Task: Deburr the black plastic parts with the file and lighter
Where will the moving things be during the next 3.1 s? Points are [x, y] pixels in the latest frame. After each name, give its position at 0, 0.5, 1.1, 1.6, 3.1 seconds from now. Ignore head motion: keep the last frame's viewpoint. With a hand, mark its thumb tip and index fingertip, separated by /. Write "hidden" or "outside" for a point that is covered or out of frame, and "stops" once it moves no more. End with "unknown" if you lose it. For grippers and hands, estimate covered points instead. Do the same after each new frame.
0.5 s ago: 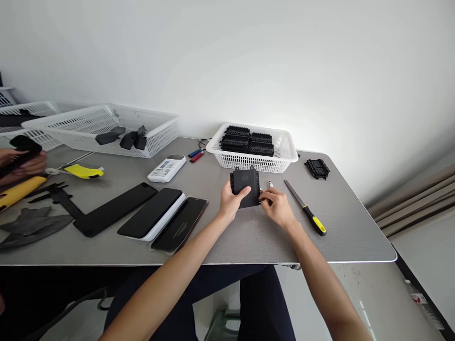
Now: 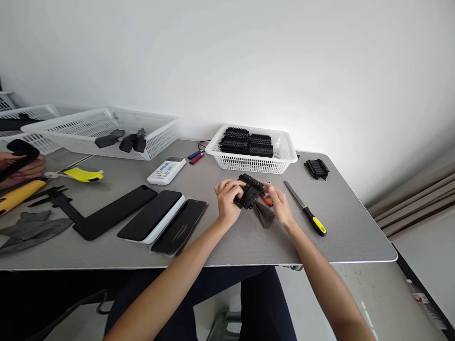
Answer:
black square plastic part: [250, 190] [259, 182] [249, 177] [248, 177] [258, 184]
white marker pen: hidden hidden [273, 192] [281, 185] [274, 196]
left hand: [242, 194]/[238, 202] [245, 184]/[248, 177] [244, 184]/[242, 178] [242, 183]/[238, 177] [250, 187]/[252, 180]
right hand: [267, 189]/[257, 187] [269, 189]/[270, 183] [275, 197]/[276, 191] [281, 192]/[274, 189] [261, 195]/[261, 199]

